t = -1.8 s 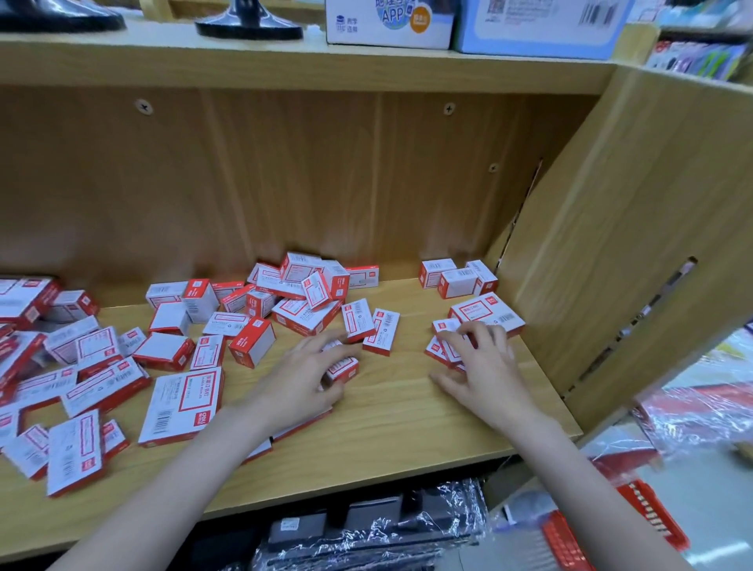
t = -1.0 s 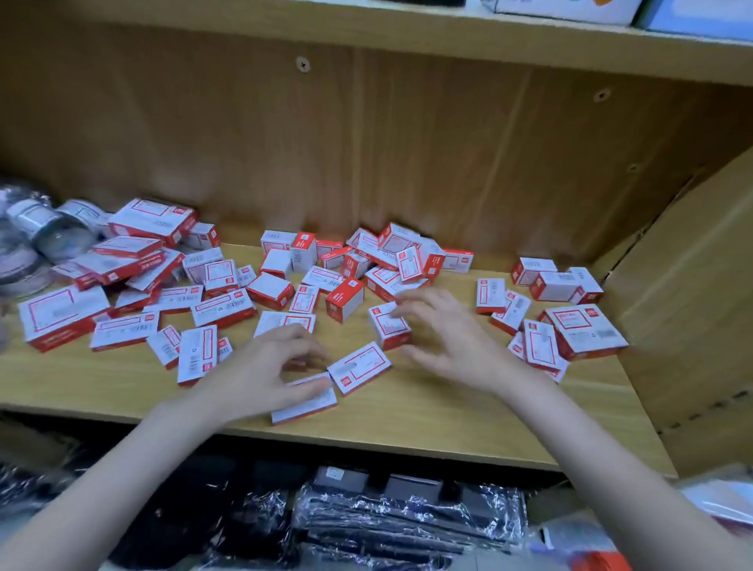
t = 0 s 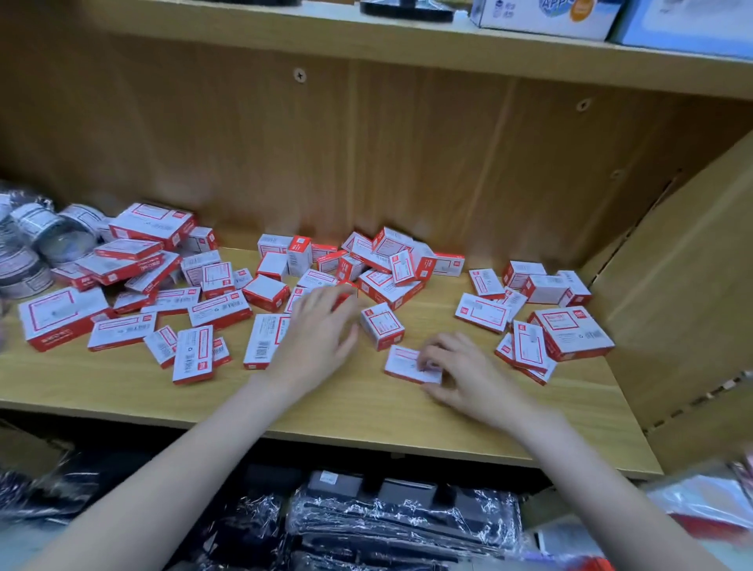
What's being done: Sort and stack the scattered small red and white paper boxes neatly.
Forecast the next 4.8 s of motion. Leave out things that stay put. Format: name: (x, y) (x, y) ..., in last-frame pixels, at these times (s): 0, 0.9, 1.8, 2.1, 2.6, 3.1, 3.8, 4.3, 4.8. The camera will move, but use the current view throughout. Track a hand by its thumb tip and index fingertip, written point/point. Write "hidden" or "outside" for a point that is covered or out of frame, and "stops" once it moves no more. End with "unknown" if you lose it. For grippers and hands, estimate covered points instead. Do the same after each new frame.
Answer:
thick red and white staple box: (65, 316) (65, 316) (65, 316) (65, 316) (65, 316) (65, 316) (65, 316) (65, 316) (89, 311)
flat red and white box: (413, 365) (457, 330) stops
small red and white box: (382, 325) (290, 247) hidden hidden hidden hidden hidden hidden hidden
small red and white box: (342, 299) (264, 274) hidden hidden hidden hidden hidden hidden hidden
large red and white box: (152, 224) (152, 224) (103, 226) (179, 228) (239, 227) (269, 255) stops
small red and white box: hidden hidden hidden hidden hidden (72, 250) (54, 283) (44, 285) (44, 285)
clear plastic box of clips: hidden hidden hidden (76, 214) (76, 214) (114, 228) (152, 241) (135, 240) (146, 236)
left hand: (355, 323)/(361, 305) (246, 267)/(240, 258) (95, 265)/(103, 243) (116, 271)/(128, 243) (167, 291)/(153, 243) (67, 301)/(48, 259) (24, 303)/(42, 261) (25, 315)/(42, 289) (79, 335)/(87, 290)
right hand: (427, 381)/(421, 366) (284, 262)/(275, 242) (77, 216)/(77, 202) (152, 219)/(156, 206) (208, 226)/(205, 211) (52, 251)/(79, 219) (151, 257)/(158, 229) (133, 241)/(141, 214) (129, 289)/(145, 266)

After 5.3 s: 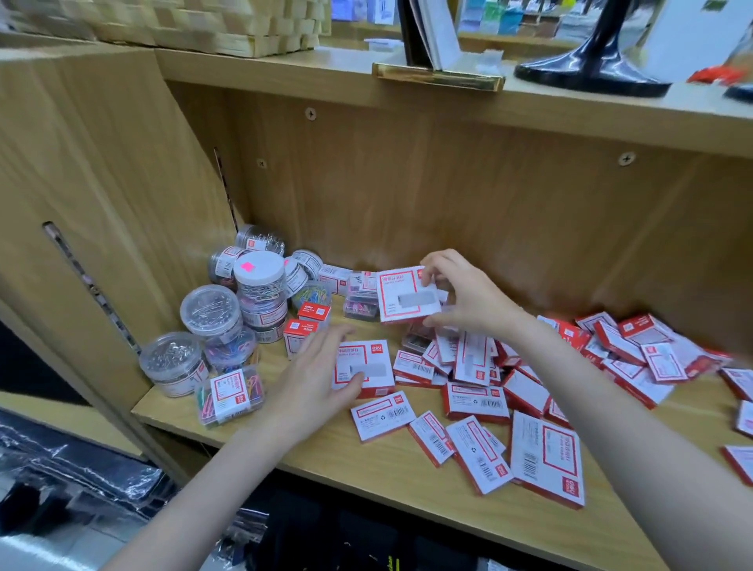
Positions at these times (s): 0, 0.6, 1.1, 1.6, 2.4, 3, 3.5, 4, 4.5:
thick red and white staple box: (408, 294) (657, 390) outside outside (752, 400) stops
small red and white box: hidden hidden hidden (702, 361) outside outside outside outside (751, 432)
small red and white box: hidden hidden hidden hidden (632, 352) (679, 394) outside (735, 431) hidden
left hand: (365, 369)/(356, 325) (493, 380)/(484, 321) (500, 383)/(494, 342) (607, 375)/(623, 343) (631, 350)/(629, 321) (673, 393)/(686, 364) outside/(752, 427) (747, 470)/outside (731, 439)/(748, 406)
right hand: (420, 320)/(425, 285) (663, 419)/(695, 394) outside (682, 373)/(686, 336) (745, 370)/outside outside outside outside outside

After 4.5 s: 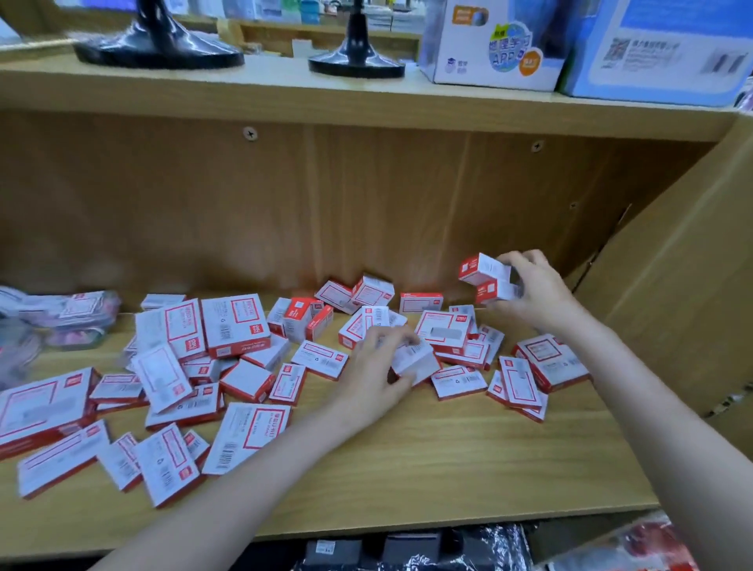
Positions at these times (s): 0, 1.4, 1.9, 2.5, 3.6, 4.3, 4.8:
thick red and white staple box: (45, 410) (59, 407) (72, 371) (346, 349) (413, 388) stops
small red and white box: (414, 360) outside outside outside stops
pair of small red and white boxes: (489, 278) (1, 317) stops
left hand: (411, 370)/(420, 337) outside outside (194, 369)/(209, 346) (339, 376)/(343, 341) (311, 362)/(317, 341) (293, 359)/(297, 344)
right hand: (484, 299)/(493, 261) (8, 408)/(24, 370) (26, 408)/(50, 332) (332, 373)/(353, 325) (418, 392)/(425, 339) (397, 345)/(396, 315) (352, 292)/(371, 276)

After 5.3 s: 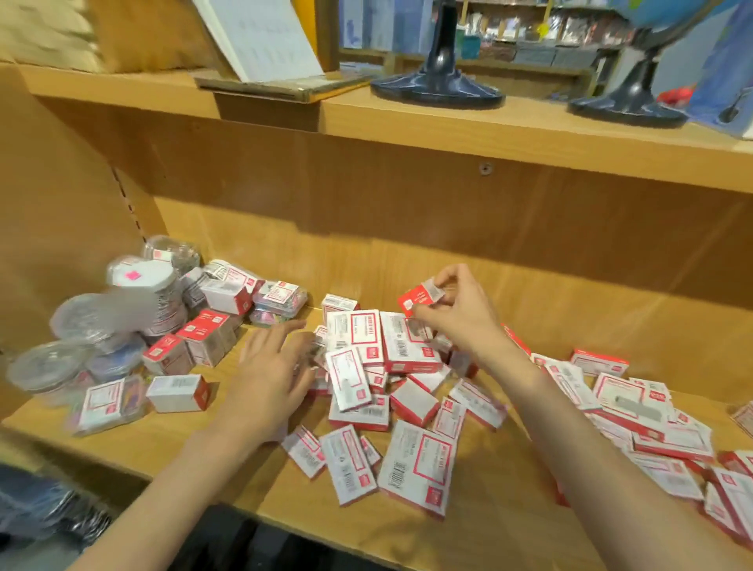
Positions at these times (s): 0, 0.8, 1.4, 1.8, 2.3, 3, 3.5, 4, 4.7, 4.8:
small red and white box: (421, 297) (263, 332) stops
small red and white box: hidden hidden outside (719, 400) (590, 384) (255, 344) (253, 354) (251, 363) stops
flat red and white box: (348, 378) (348, 378) (348, 378) (348, 378) (348, 378) (348, 378) (348, 378) (353, 378) (533, 421) (544, 424)
left hand: (311, 361)/(311, 346) (233, 345)/(249, 325) (541, 406)/(542, 379) (599, 441)/(584, 393) (573, 410)/(580, 353) (236, 345)/(229, 330) (249, 357)/(261, 344) (299, 402)/(308, 390) (397, 371)/(402, 343) (410, 372)/(407, 335)
right hand: (410, 309)/(432, 284) (345, 304)/(351, 284) outside (749, 416)/outside (623, 392)/(638, 377) (318, 312)/(310, 305) (368, 350)/(376, 338) (350, 384)/(374, 371) (545, 420)/(551, 415) (557, 417)/(564, 414)

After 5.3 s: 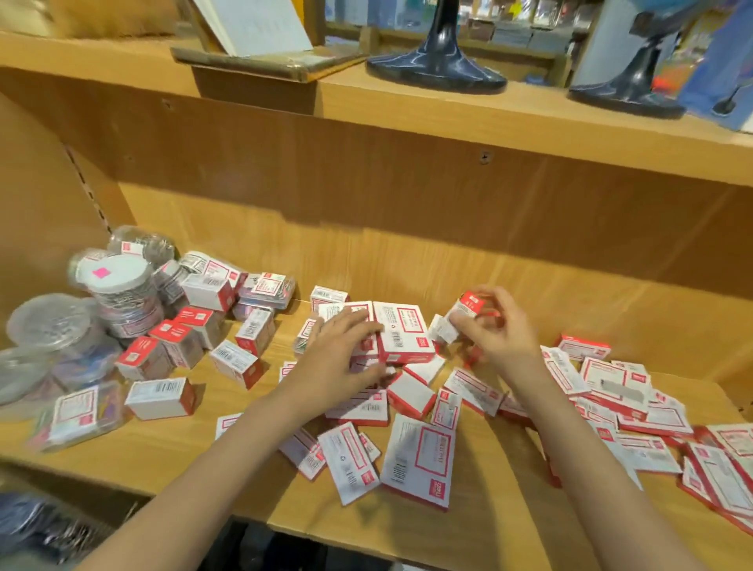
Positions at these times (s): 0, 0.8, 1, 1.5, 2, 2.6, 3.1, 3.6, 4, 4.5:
large red and white box: (351, 320) (348, 328) (348, 329) (378, 342) (471, 346) stops
small red and white box: (467, 311) (241, 311) stops
clear box of coloured pins: (310, 337) (310, 337) (310, 337) (310, 337) (319, 334) (287, 291) (210, 257) stops
small red and white box: (328, 298) (328, 298) (328, 298) (328, 298) (328, 298) hidden hidden (328, 303) (331, 313) (275, 335)
left hand: (394, 364)/(387, 322) (205, 372)/(224, 365) (245, 363)/(262, 347) (302, 380)/(315, 346) (300, 356)/(314, 324) (207, 352)/(220, 330) (176, 364)/(192, 339) (252, 367)/(269, 346) (252, 363)/(264, 346) (248, 442)/(255, 418)
right hand: (449, 313)/(462, 291) (291, 299)/(288, 281) (330, 321)/(342, 288) (355, 374)/(364, 307) (316, 351)/(327, 336) (266, 308)/(288, 286) (204, 268)/(203, 252) (327, 316)/(331, 293) (343, 319)/(331, 305) (309, 362)/(307, 345)

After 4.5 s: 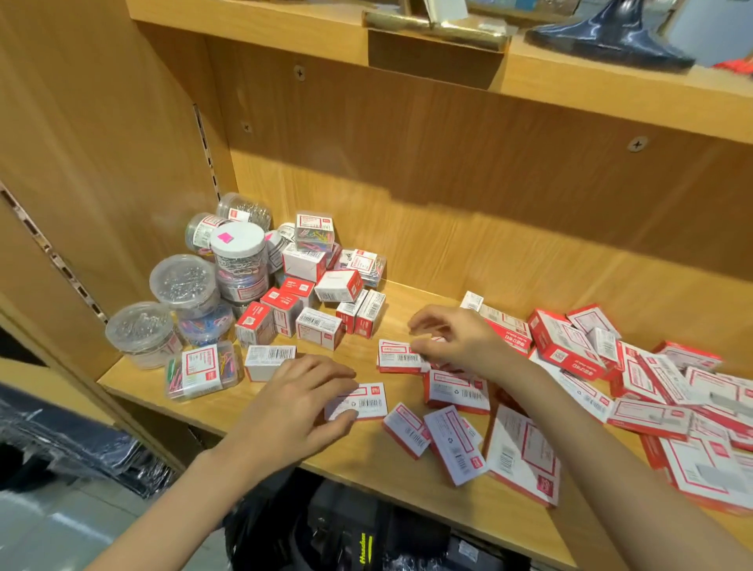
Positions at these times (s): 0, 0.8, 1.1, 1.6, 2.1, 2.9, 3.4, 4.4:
flat red and white box: (356, 401) (360, 396) (371, 390) (359, 387) (347, 385) (347, 385) (347, 385) (366, 385)
flat red and white box: (456, 391) (456, 391) (458, 384) (470, 391) (581, 410) hidden hidden hidden
small red and white box: hidden hidden (512, 348) (512, 348) (512, 348) (512, 348) (512, 348) (436, 292)
left hand: (359, 412)/(359, 390) (349, 418)/(362, 376) (389, 436)/(400, 398) (399, 412)/(409, 380) (469, 487)/(487, 442) (485, 409)/(489, 368) (526, 406)/(531, 379) (398, 387)/(394, 345)
right hand: (409, 342)/(405, 325) (421, 372)/(422, 338) (425, 454)/(452, 402) (466, 413)/(472, 377) (567, 430)/(571, 403) (543, 362)/(559, 318) (542, 412)/(536, 375) (427, 292)/(444, 274)

